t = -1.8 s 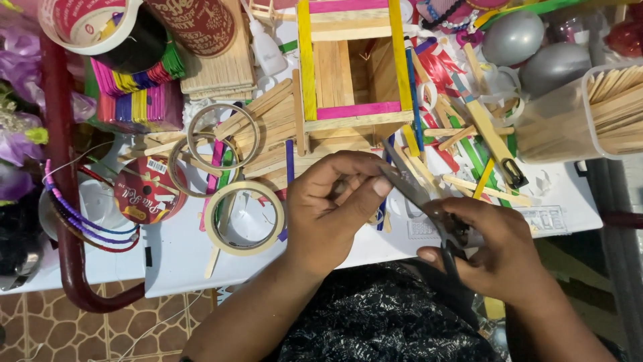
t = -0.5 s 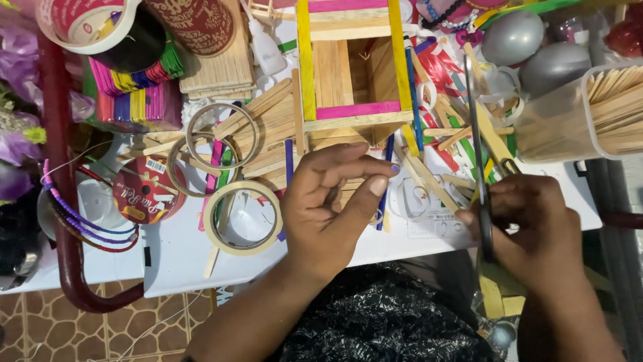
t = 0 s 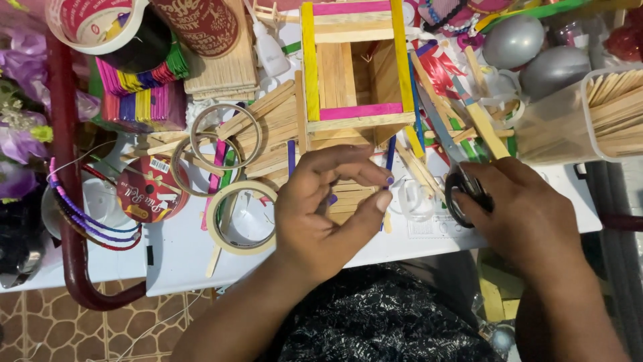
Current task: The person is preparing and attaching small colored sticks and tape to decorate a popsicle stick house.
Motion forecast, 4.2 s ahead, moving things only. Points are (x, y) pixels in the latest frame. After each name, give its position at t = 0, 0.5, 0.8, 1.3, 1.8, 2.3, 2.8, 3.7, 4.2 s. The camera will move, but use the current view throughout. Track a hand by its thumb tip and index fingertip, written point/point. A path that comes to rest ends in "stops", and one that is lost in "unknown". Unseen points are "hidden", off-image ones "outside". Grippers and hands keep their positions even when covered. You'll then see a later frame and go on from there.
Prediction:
popsicle stick house: (356, 68) (356, 68) (356, 68) (356, 68) (345, 73) (349, 74) (347, 75) stops
short purple popsicle stick: (333, 199) (320, 205) (315, 204) (302, 216) (292, 226) stops
tiny purple stick piece: (390, 180) (384, 183) (376, 179) (358, 126) (342, 82) (348, 87) (346, 88) hidden hidden
left hand: (384, 201)/(362, 151) (361, 206)/(340, 176) (354, 200)/(338, 162) (351, 211)/(348, 185) (343, 152)/(356, 123) (326, 139)/(373, 128) (330, 140)/(375, 144) (330, 137)/(372, 150) (333, 141)/(362, 155)
right hand: (462, 200)/(472, 170) (401, 207)/(401, 183) (387, 194)/(390, 180) (394, 167)/(403, 147) (357, 77)/(357, 71) (365, 84)/(365, 77) (368, 88)/(366, 78) (364, 90)/(362, 79) (366, 94)/(374, 70)

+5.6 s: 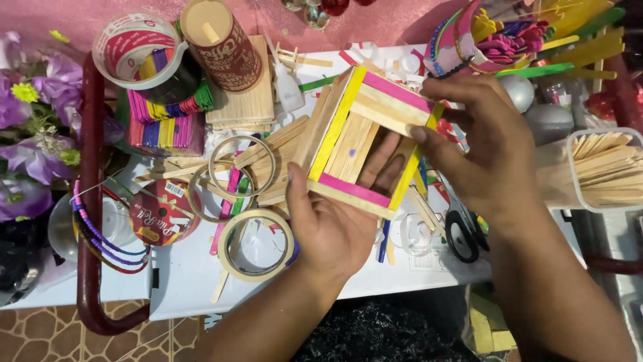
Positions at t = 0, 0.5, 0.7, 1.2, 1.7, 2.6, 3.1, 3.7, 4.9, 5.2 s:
black-handled scissors: (458, 214) (458, 214) (458, 214) (458, 214) (458, 214) (458, 214) (458, 214) (458, 214) (458, 214) (476, 187)
popsicle stick house: (369, 141) (387, 132) (396, 136) (377, 142) (398, 140) (379, 92) (368, 83) (370, 90) (367, 95) (367, 95)
tiny purple stick piece: (352, 153) (370, 173) (377, 185) (382, 193) (388, 201) (360, 175) hidden hidden (362, 160) (362, 160)
left hand: (292, 164)/(347, 116) (313, 174)/(374, 135) (323, 193)/(381, 140) (338, 222)/(376, 166) (329, 213)/(386, 157) (348, 263)/(375, 234) (335, 182)/(279, 90) (341, 157)/(316, 94) (344, 166)/(344, 118) (338, 180)/(335, 160)
right hand: (415, 135)/(426, 89) (443, 141)/(467, 107) (449, 162)/(498, 84) (395, 191)/(465, 77) (502, 145)/(488, 54) (430, 141)/(429, 52) (404, 141)/(411, 56) (421, 128)/(419, 46) (465, 171)/(475, 153) (462, 181)/(482, 175)

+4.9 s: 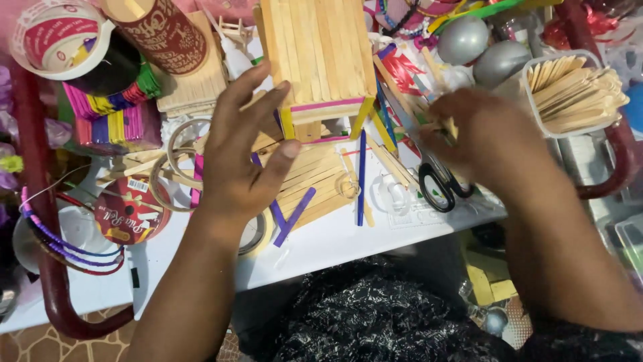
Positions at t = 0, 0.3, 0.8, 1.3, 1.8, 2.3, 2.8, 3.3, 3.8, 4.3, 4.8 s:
black-handled scissors: (430, 161) (437, 147) (465, 150) (355, 190) (355, 212) (346, 209) (357, 207) (366, 208) (368, 207) stops
yellow utility knife: hidden (453, 128) (453, 128) (453, 128) (453, 128) (437, 122) (432, 181) (424, 169) (413, 199) (414, 198) (431, 168)
left hand: (297, 140)/(289, 90) (286, 152)/(285, 135) (398, 286)/(389, 208) (357, 241)/(354, 228) (358, 226)/(356, 243) (340, 217)/(353, 208) (350, 219)/(355, 219) (360, 221)/(365, 218) (363, 218)/(367, 216) (364, 214)/(362, 223) (367, 217)/(364, 224)
right hand: (429, 135)/(437, 116) (429, 146)/(448, 137) (453, 176)/(476, 152) (362, 225)/(368, 202) (380, 246)/(381, 214) (450, 138)/(457, 132) (456, 204)/(443, 172) (455, 185)/(435, 162) (443, 212)/(423, 191) (440, 206)/(420, 185) (454, 178)/(439, 160)

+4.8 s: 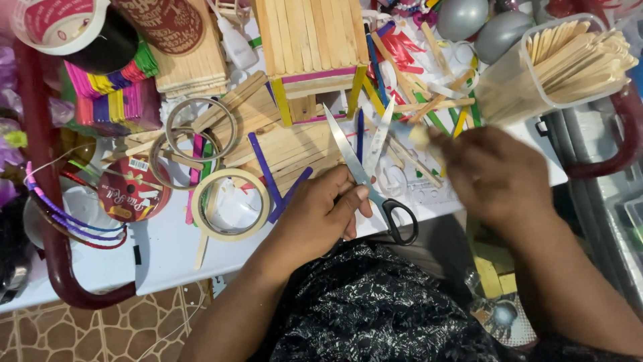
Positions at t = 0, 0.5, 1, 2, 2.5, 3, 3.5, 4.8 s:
black-handled scissors: (366, 181) (362, 179) (364, 180) (346, 190) (236, 214) (258, 164) (260, 168) (318, 224)
yellow utility knife: (424, 138) (419, 157) (414, 162) (462, 151) (444, 164) (369, 195) (363, 207) (410, 191)
left hand: (362, 194)/(360, 202) (360, 193)/(362, 200) (361, 191)/(362, 201) (327, 205)/(356, 201) (255, 242)/(252, 210) (276, 174)/(252, 153) (273, 178)/(254, 157) (313, 225)/(309, 235)
right hand: (453, 153)/(437, 135) (453, 168)/(433, 153) (447, 172)/(427, 157) (485, 154)/(461, 146) (461, 182)/(437, 151) (382, 218)/(379, 171) (367, 213)/(349, 179) (425, 209)/(413, 191)

